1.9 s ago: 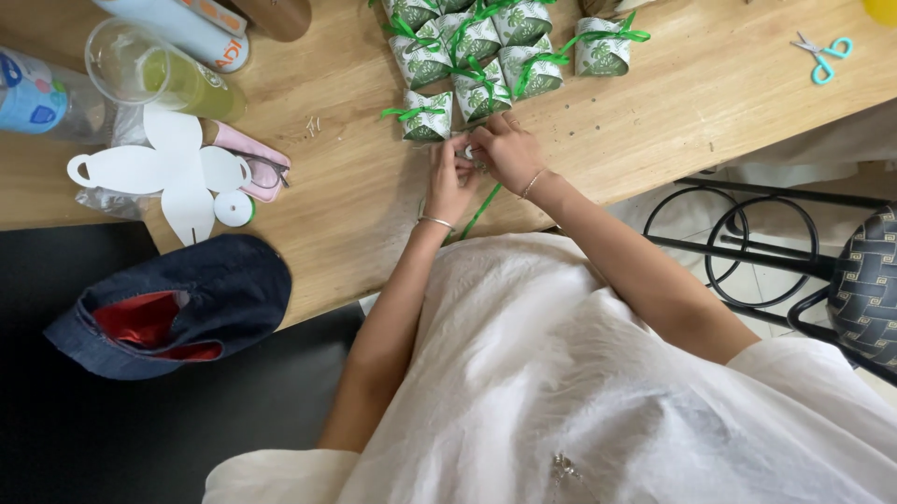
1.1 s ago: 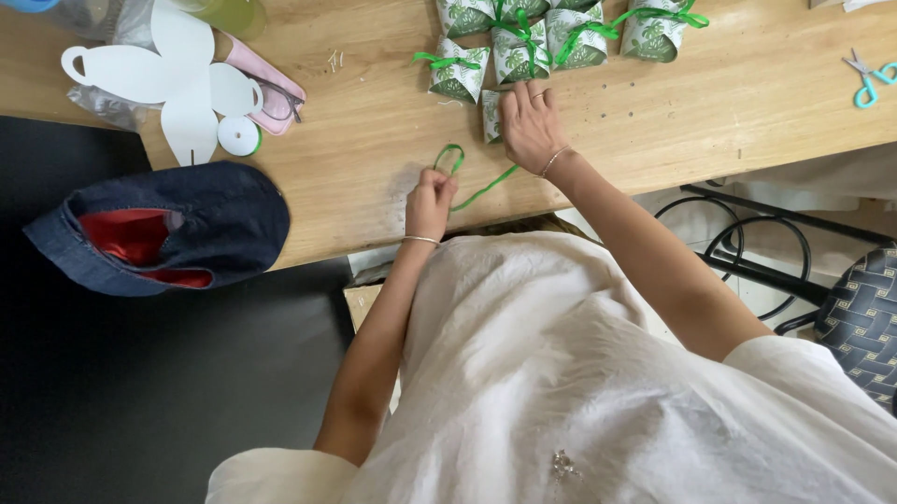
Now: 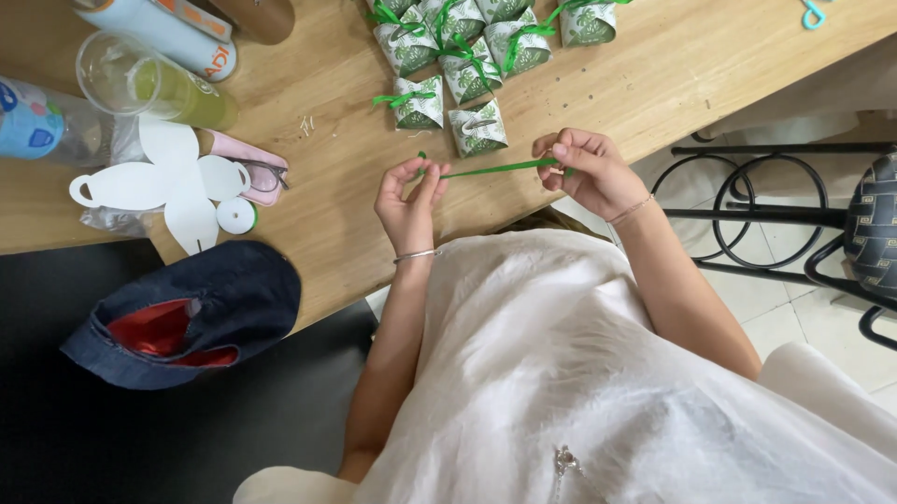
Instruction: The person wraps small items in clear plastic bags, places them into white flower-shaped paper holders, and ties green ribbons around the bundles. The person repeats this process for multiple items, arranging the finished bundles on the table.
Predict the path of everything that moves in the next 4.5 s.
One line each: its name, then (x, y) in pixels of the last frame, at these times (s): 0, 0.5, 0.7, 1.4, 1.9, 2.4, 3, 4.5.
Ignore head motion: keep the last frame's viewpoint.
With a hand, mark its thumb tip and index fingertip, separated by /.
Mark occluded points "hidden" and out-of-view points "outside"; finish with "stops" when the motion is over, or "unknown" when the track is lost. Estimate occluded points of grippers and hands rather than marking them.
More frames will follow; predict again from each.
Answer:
green and white patterned paper gift box: (478, 129) (487, 130) (499, 131) (505, 145) (501, 146) (506, 148) (511, 153) (503, 152)
green ribbon: (493, 169) (525, 166) (512, 162) (506, 145) (505, 147) (509, 145) (528, 143) (518, 128)
left hand: (433, 169)/(422, 163) (483, 151)/(478, 125) (495, 138)/(492, 122) (498, 144)/(502, 140) (495, 146)/(491, 146) (449, 125)/(447, 125) (494, 113)/(494, 100) (521, 105)/(519, 98)
right hand: (554, 149)/(559, 159) (552, 122)/(540, 116) (522, 129)/(526, 121) (511, 152)/(509, 152) (507, 157)/(501, 148) (546, 157)/(547, 152) (579, 152)/(560, 141) (527, 110)/(520, 123)

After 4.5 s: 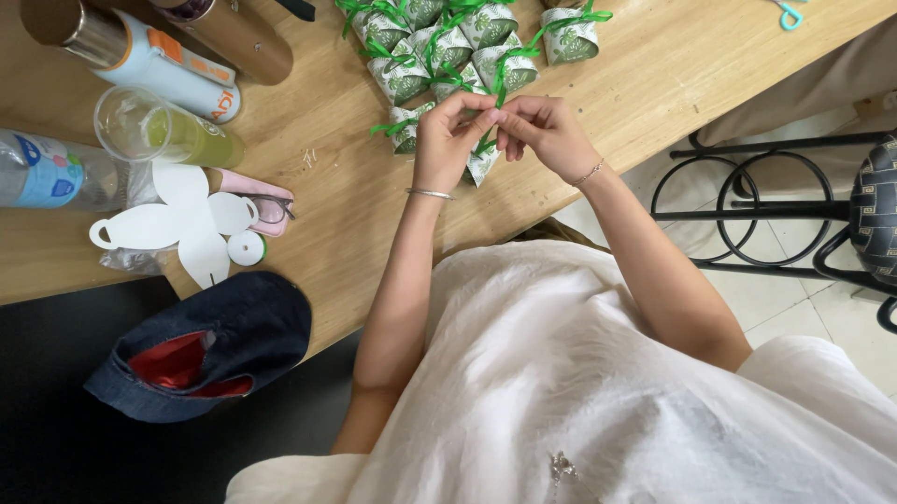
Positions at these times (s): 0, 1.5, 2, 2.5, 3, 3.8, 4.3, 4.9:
green ribbon: (489, 134) (482, 124) (471, 149) (469, 158) (477, 166) (476, 166) (479, 149) (478, 147)
left hand: (494, 112)/(492, 106) (454, 120)/(439, 112) (366, 170)/(353, 168) (361, 191)/(355, 187) (481, 179)/(472, 159) (445, 169)/(449, 185) (477, 161)/(479, 152) (482, 155)/(471, 150)
right hand: (499, 116)/(494, 130) (522, 118)/(521, 115) (599, 125)/(605, 126) (596, 113)/(595, 110) (490, 170)/(488, 162) (505, 146)/(506, 158) (496, 144)/(492, 145) (492, 147)/(488, 143)

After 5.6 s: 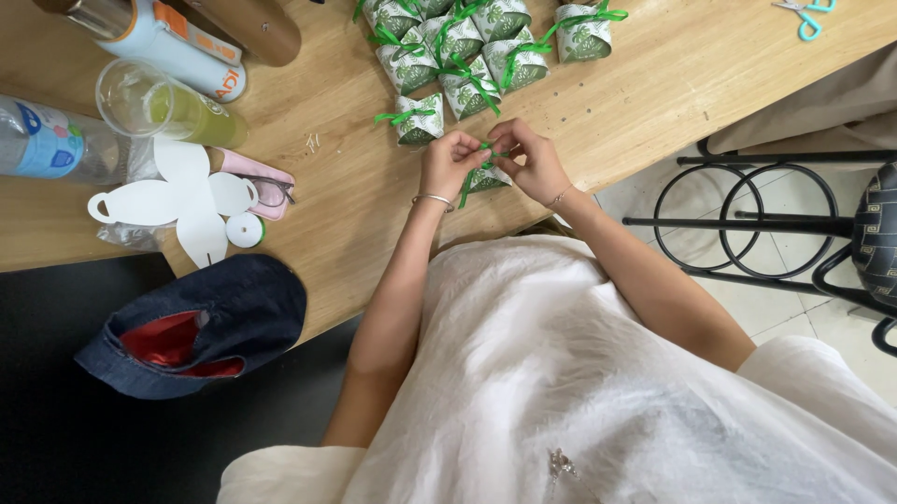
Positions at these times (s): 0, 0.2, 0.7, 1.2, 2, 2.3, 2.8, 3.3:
green and white patterned paper gift box: (488, 174) (486, 174) (485, 170) (492, 162) (495, 160) (491, 158) (484, 156) (481, 152)
left hand: (485, 153)/(478, 149) (486, 157)/(477, 150) (489, 157)/(472, 138) (486, 150)/(482, 151) (489, 161)/(482, 145) (472, 167)/(462, 146) (464, 173)/(453, 157) (443, 163)/(416, 123)
right hand: (495, 159)/(493, 137) (492, 161)/(481, 145) (503, 161)/(486, 144) (507, 141)/(511, 120) (518, 134)/(518, 138) (524, 126)/(525, 131) (526, 125)/(528, 131) (512, 146)/(486, 120)

